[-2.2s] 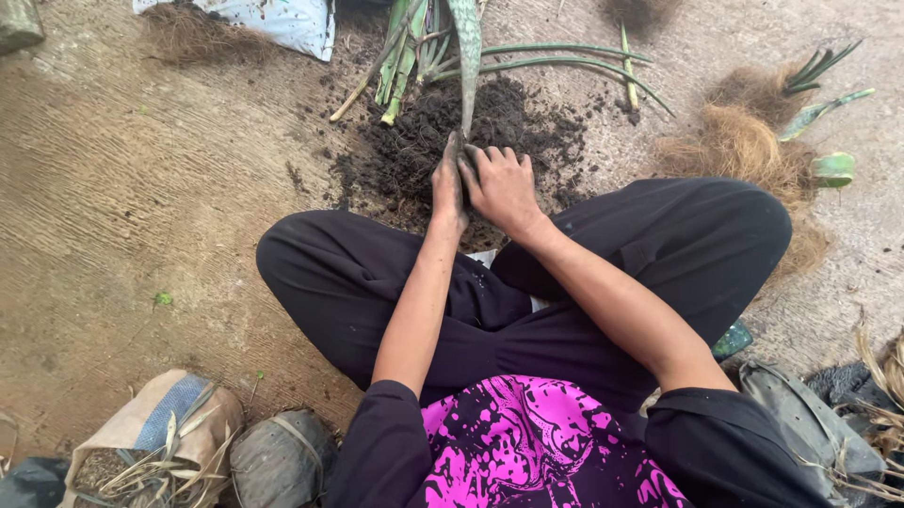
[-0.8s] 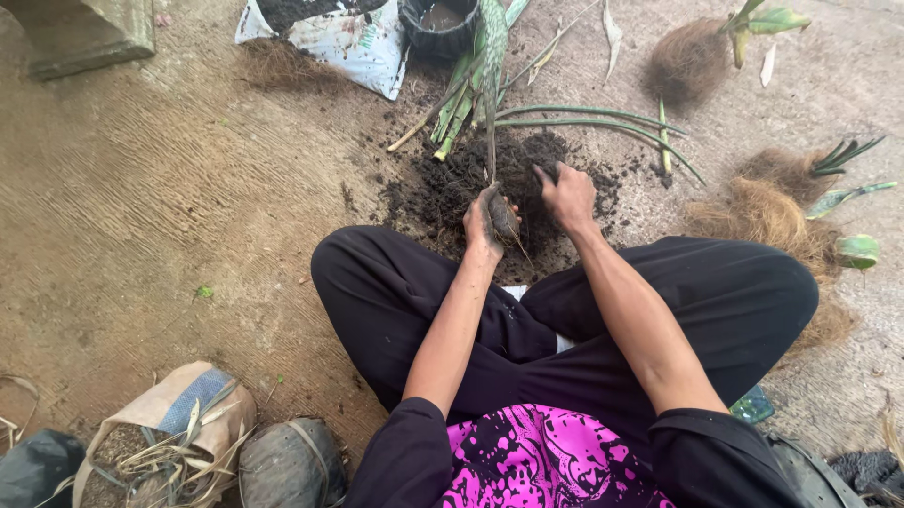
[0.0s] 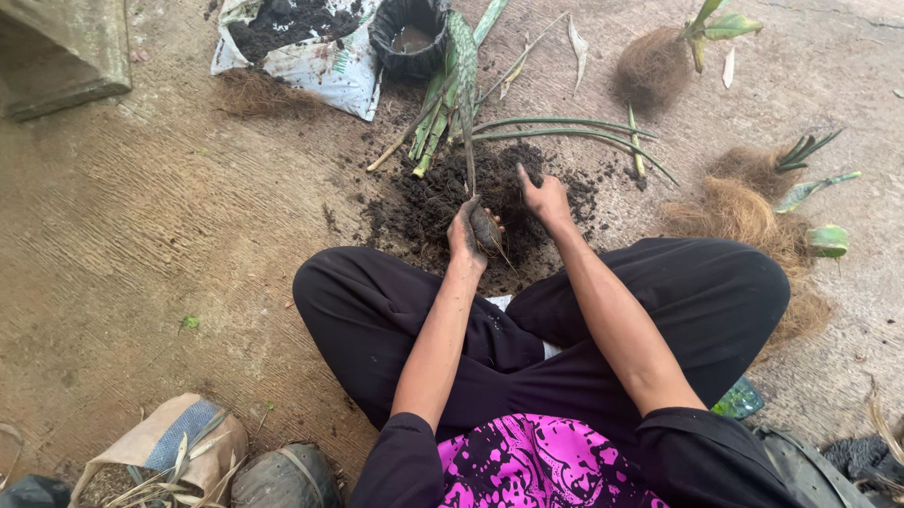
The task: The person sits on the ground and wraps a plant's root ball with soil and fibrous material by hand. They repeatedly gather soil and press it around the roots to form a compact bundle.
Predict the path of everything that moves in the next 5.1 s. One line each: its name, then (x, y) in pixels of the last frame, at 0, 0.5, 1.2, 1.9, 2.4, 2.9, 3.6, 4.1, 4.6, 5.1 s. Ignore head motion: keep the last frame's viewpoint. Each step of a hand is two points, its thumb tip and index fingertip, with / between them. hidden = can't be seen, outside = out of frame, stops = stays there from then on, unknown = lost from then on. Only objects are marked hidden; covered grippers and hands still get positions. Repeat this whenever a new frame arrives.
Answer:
handful of dark damp soil: hidden hidden hidden hidden hidden hidden hidden hidden (553, 194) (550, 175)
small dark lump of soil: hidden hidden hidden (546, 167) (593, 80) (562, 71) stops
right hand: (517, 167)/(546, 172) (523, 183)/(528, 177) (508, 187)/(517, 158) (526, 167)/(526, 166) (576, 85)/(574, 77) (497, 184)/(509, 174) (576, 49)/(564, 41) unknown

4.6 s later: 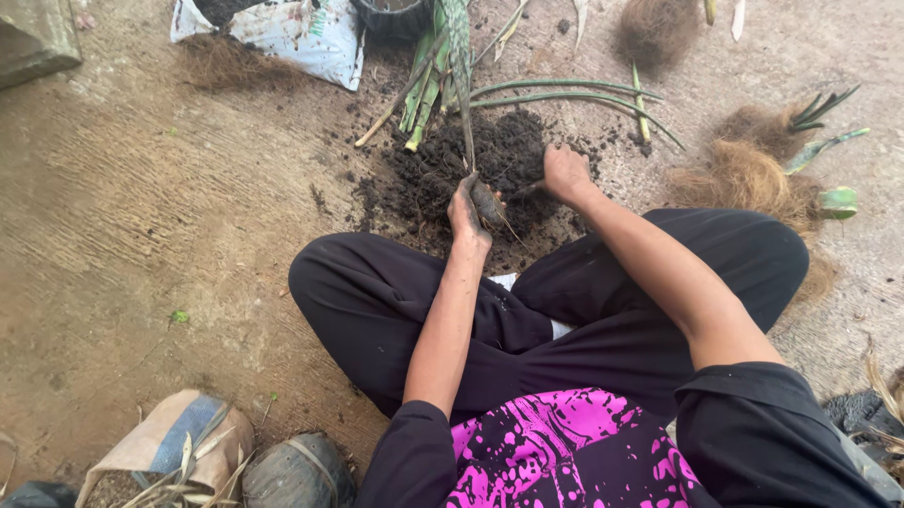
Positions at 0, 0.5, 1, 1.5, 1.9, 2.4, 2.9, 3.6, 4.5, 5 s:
handful of dark damp soil: (548, 169) (546, 150) (569, 129) (573, 137) (547, 164) (553, 155) (557, 163) (560, 140) (555, 144) (558, 162)
right hand: (537, 188)/(554, 155) (534, 165)/(542, 160) (553, 123)/(546, 120) (555, 127)/(553, 136) (552, 124)/(533, 146) (538, 142)/(532, 144) (545, 128)/(545, 146) (535, 138)/(555, 136) (535, 133)/(540, 140) (539, 131)/(543, 153)

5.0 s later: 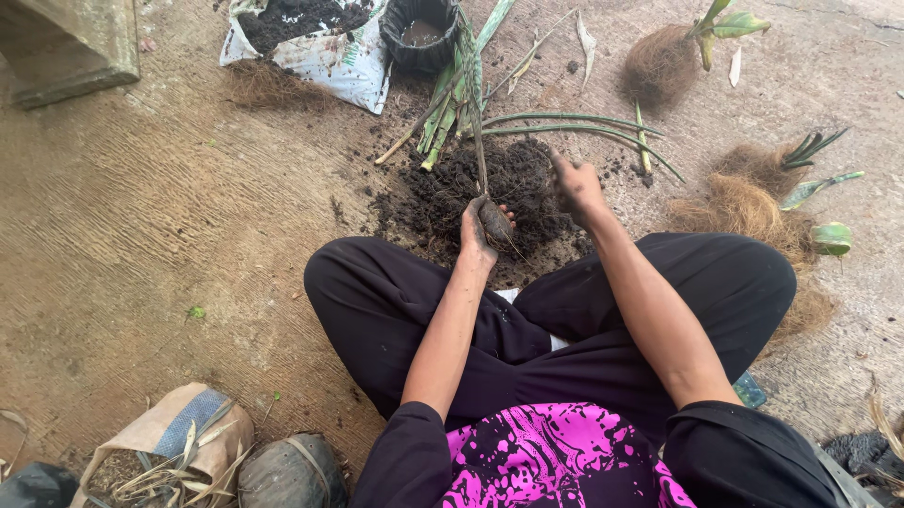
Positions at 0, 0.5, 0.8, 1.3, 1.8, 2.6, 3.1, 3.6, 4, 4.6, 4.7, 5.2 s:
handful of dark damp soil: (566, 183) (560, 177) (561, 177) (549, 178) (562, 172) (572, 181) (555, 183) (559, 186) (528, 171) (498, 211) hidden hidden
left hand: (481, 198)/(490, 201) (480, 197)/(490, 201) (480, 197)/(490, 201) (480, 197)/(490, 201) (479, 197)/(488, 199) (479, 198)/(488, 201) (480, 197)/(491, 202) (485, 195)/(496, 199) (483, 195)/(497, 199) (476, 193)/(504, 186) (478, 194)/(506, 190) (489, 189)/(514, 189)
right hand: (550, 154)/(553, 175) (559, 142)/(540, 157) (564, 133)/(554, 162) (551, 146)/(541, 167) (557, 148)/(554, 156) (581, 134)/(569, 167) (548, 161)/(545, 174) (550, 151)/(554, 171) (516, 174)/(517, 168) (491, 200)/(481, 181) (508, 178)/(498, 164) (516, 186)/(512, 170)

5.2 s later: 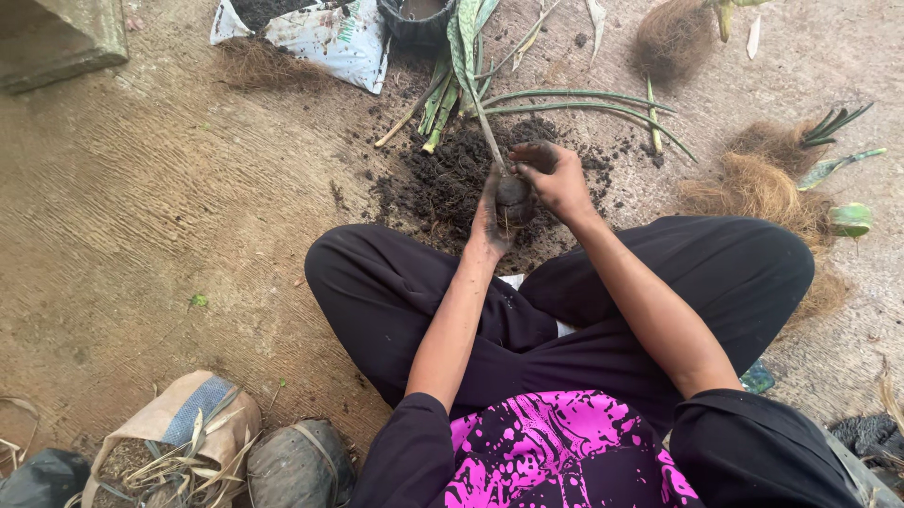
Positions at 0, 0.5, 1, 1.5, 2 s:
left hand: (492, 170)/(518, 170) (504, 175)/(514, 174) (510, 178)/(522, 170) (483, 172)/(515, 176) (495, 180)/(517, 179)
right hand: (520, 167)/(516, 149) (580, 120)/(579, 104) (542, 142)/(544, 144) (513, 158)/(518, 174) (522, 163)/(526, 168)

